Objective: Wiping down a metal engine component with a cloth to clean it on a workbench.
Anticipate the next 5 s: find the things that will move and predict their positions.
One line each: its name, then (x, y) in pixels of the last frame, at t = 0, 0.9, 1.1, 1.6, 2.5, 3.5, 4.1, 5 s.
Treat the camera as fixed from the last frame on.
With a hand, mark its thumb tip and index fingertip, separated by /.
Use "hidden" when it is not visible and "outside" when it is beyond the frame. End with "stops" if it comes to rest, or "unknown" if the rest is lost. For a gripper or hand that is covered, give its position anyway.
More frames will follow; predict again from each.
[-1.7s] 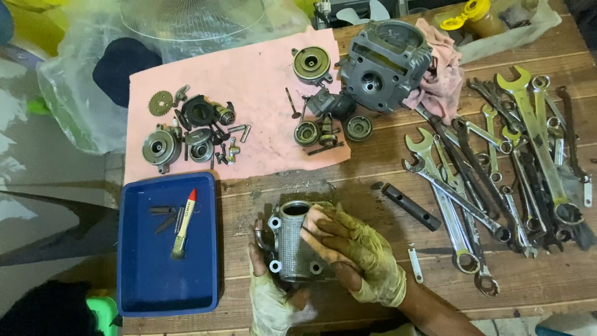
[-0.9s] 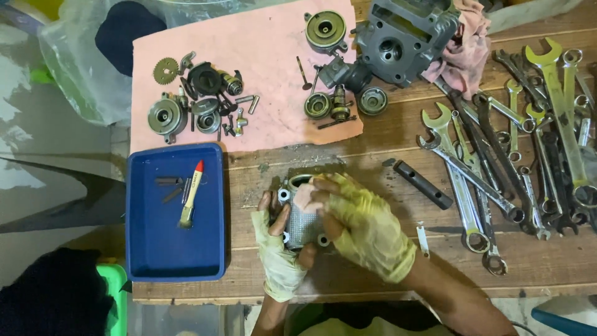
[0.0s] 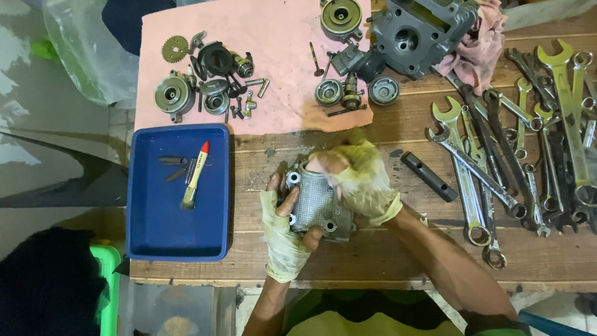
small stained pink cloth: (323, 165) (327, 168) (324, 168) (321, 162) (323, 177) (351, 208) (347, 171) (342, 182)
right hand: (349, 152)/(324, 158) (331, 205)/(315, 186) (327, 198)/(313, 177) (312, 200)/(302, 172) (330, 186)/(319, 183) (370, 236)/(354, 220) (350, 189)/(345, 178) (343, 204)/(341, 190)

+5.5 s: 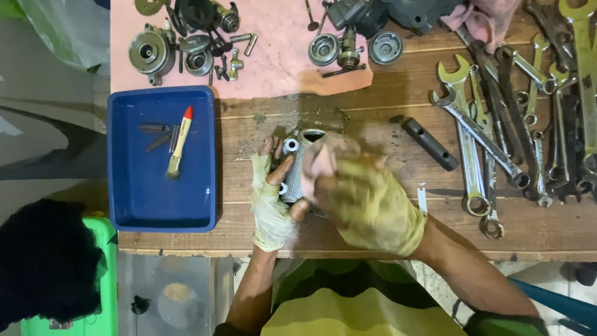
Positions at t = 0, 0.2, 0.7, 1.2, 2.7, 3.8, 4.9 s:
silver metal cylinder head: (300, 171) (308, 166) (311, 172) (315, 170) (293, 166) (294, 164) (288, 167)
small stained pink cloth: (324, 165) (341, 184) (349, 176) (414, 179) (200, 192) (265, 147) (262, 169)
left hand: (310, 203)/(291, 157) (309, 201)/(290, 154) (318, 216)/(310, 134) (309, 203)/(311, 141) (216, 187)/(230, 153) (269, 145)/(263, 125) (243, 164)/(242, 152)
right hand: (325, 200)/(315, 185) (378, 194)/(386, 207) (391, 223)/(374, 188) (445, 185)/(444, 176) (322, 177)/(315, 140) (311, 165)/(309, 131) (309, 165)/(304, 133)

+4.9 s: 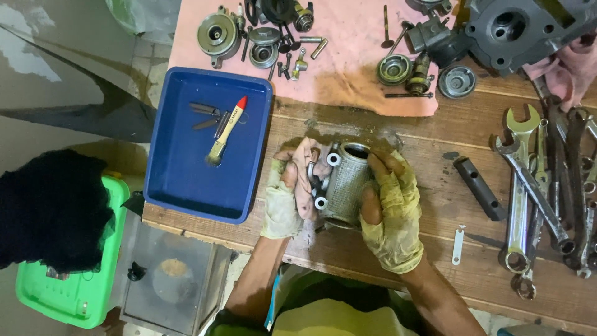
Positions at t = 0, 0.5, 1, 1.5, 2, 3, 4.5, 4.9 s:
small stained pink cloth: (304, 175) (308, 168) (298, 169) (307, 171) (300, 203) (321, 172) (318, 204) (305, 214)
left hand: (287, 166)/(288, 153) (292, 168)/(302, 153) (276, 157)/(280, 147) (327, 168)/(326, 141) (328, 171)/(318, 147) (346, 184)/(328, 172) (346, 243)/(330, 217) (323, 225)/(321, 212)

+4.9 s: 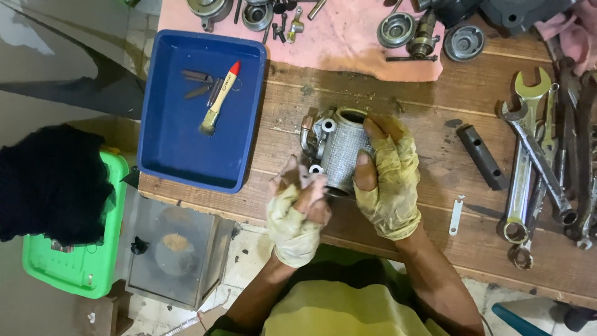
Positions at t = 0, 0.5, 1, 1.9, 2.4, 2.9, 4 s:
small stained pink cloth: (300, 184) (297, 188) (290, 186) (301, 184) (297, 212) (352, 217) (422, 178)
left hand: (319, 195)/(316, 181) (325, 202)/(324, 197) (304, 204)/(304, 198) (301, 175)/(300, 164) (291, 213)/(287, 201) (320, 230)/(311, 196) (336, 189)/(363, 121)
right hand: (363, 155)/(366, 121) (364, 153)/(368, 119) (364, 154)/(368, 119) (364, 155)/(368, 120) (401, 175)/(403, 155) (406, 207)/(388, 190) (427, 160)/(421, 159)

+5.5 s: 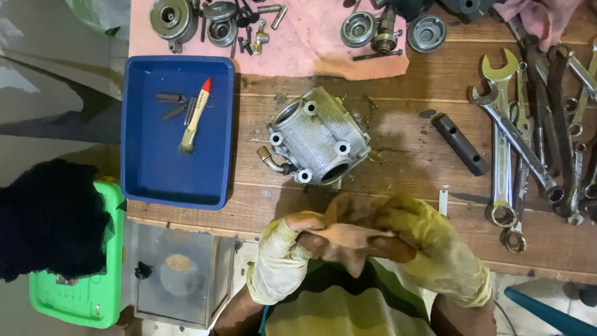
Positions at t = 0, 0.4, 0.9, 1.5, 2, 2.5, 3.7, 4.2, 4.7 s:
small stained pink cloth: (347, 238) (383, 236) (349, 196) (338, 201) (341, 208) (328, 201) (328, 195) (333, 191) (333, 194)
left hand: (317, 235)/(318, 222) (355, 234)/(359, 234) (342, 243)/(342, 232) (317, 163)/(292, 119) (321, 152)/(301, 116) (322, 153)/(300, 116) (322, 157)/(301, 117) stops
right hand: (372, 243)/(369, 225) (408, 249)/(402, 246) (357, 217)/(349, 181) (325, 203)/(340, 181) (343, 226)/(339, 201) (327, 204)/(328, 192) (324, 201)/(331, 177) (335, 210)/(338, 186) (340, 208)/(342, 184)

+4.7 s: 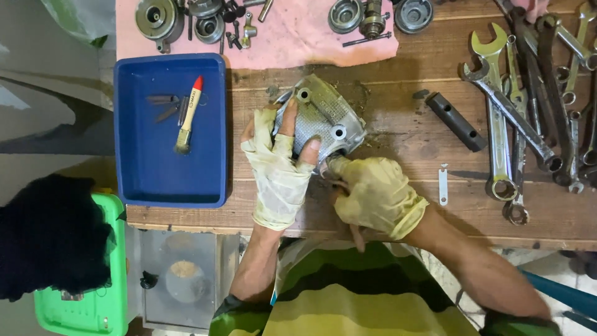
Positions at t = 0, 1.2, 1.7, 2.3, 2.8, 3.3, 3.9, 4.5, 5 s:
small stained pink cloth: (334, 182) (329, 170) (330, 168) (331, 178) (330, 168) (329, 174) (398, 201) (401, 192) (394, 187)
left hand: (317, 145)/(293, 107) (317, 145)/(294, 107) (316, 145)/(292, 107) (316, 146)/(292, 107) (317, 146)/(294, 106) (318, 147)/(294, 108) (320, 152)/(295, 107) (329, 172)/(309, 110) (324, 145)/(299, 88)
right hand: (341, 196)/(341, 171) (337, 203)/(333, 176) (347, 188)/(338, 165) (336, 200)/(329, 182) (338, 188)/(333, 164) (324, 198)/(320, 185) (395, 175)/(376, 157) (398, 178)/(369, 167) (398, 171)/(366, 161)

